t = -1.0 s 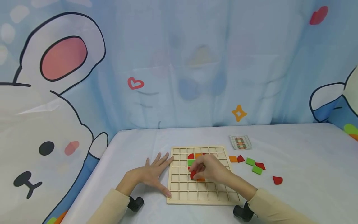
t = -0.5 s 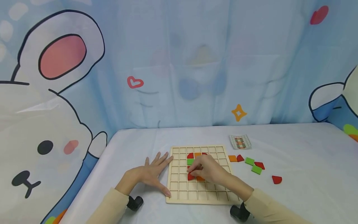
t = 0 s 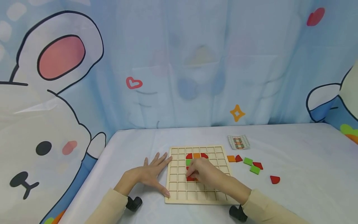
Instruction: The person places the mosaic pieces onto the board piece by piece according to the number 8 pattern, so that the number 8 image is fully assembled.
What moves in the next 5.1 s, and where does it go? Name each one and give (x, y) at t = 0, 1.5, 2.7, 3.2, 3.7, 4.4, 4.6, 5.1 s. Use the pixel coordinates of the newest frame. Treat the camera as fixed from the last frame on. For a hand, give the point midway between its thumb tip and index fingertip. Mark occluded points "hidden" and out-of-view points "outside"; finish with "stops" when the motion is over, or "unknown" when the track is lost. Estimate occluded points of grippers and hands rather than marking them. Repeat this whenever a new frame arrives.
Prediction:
red quarter-circle tile: (275, 180) (275, 180) (274, 180) (274, 180) (273, 181) (241, 175) (237, 174) (217, 173)
right hand: (197, 176) (201, 177) (277, 179) (278, 179) (275, 181) (245, 176) (241, 175) (222, 173)

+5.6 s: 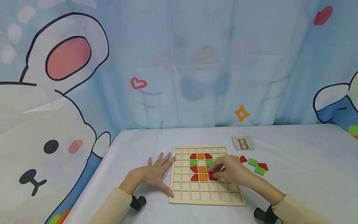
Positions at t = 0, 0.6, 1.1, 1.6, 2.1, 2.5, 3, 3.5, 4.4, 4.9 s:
right hand: (219, 173) (217, 174) (217, 175) (230, 172) (269, 173) (267, 170) (265, 170) (266, 171) (265, 171) (260, 170)

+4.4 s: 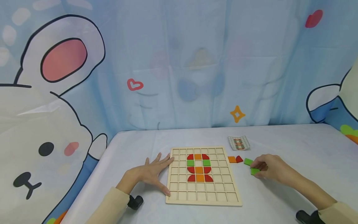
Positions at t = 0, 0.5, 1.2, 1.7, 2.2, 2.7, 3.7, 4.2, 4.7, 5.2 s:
green square tile: (255, 171) (251, 171) (210, 185) stops
right hand: (261, 170) (255, 169) (216, 183) (215, 184) (215, 183) (216, 184) (255, 166) stops

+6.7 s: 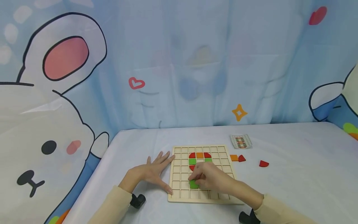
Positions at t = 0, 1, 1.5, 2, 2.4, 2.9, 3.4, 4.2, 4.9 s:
right hand: (200, 180) (200, 182) (201, 183) (204, 183) (232, 177) (273, 167) (252, 159) (241, 157) (242, 158)

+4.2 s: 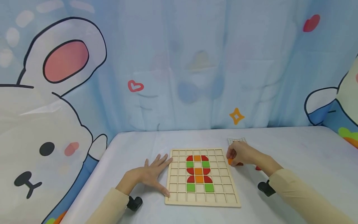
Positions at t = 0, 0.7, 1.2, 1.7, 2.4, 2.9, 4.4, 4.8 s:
orange square tile: (230, 162) (231, 161) (225, 165) (201, 192) (200, 197) stops
right hand: (238, 160) (239, 160) (230, 165) (209, 188) (205, 192) (206, 193) (250, 171) (250, 167)

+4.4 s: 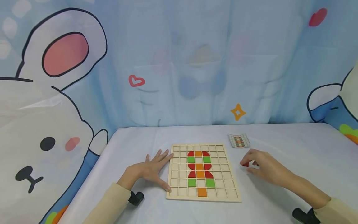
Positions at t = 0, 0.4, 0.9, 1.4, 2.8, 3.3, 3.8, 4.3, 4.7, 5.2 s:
red quarter-circle tile: (245, 164) (244, 163) (243, 163) (244, 164) (221, 181) (212, 191) stops
right hand: (251, 168) (251, 163) (252, 163) (251, 163) (225, 182) (218, 189) (216, 188) (217, 190) (217, 190) (248, 173)

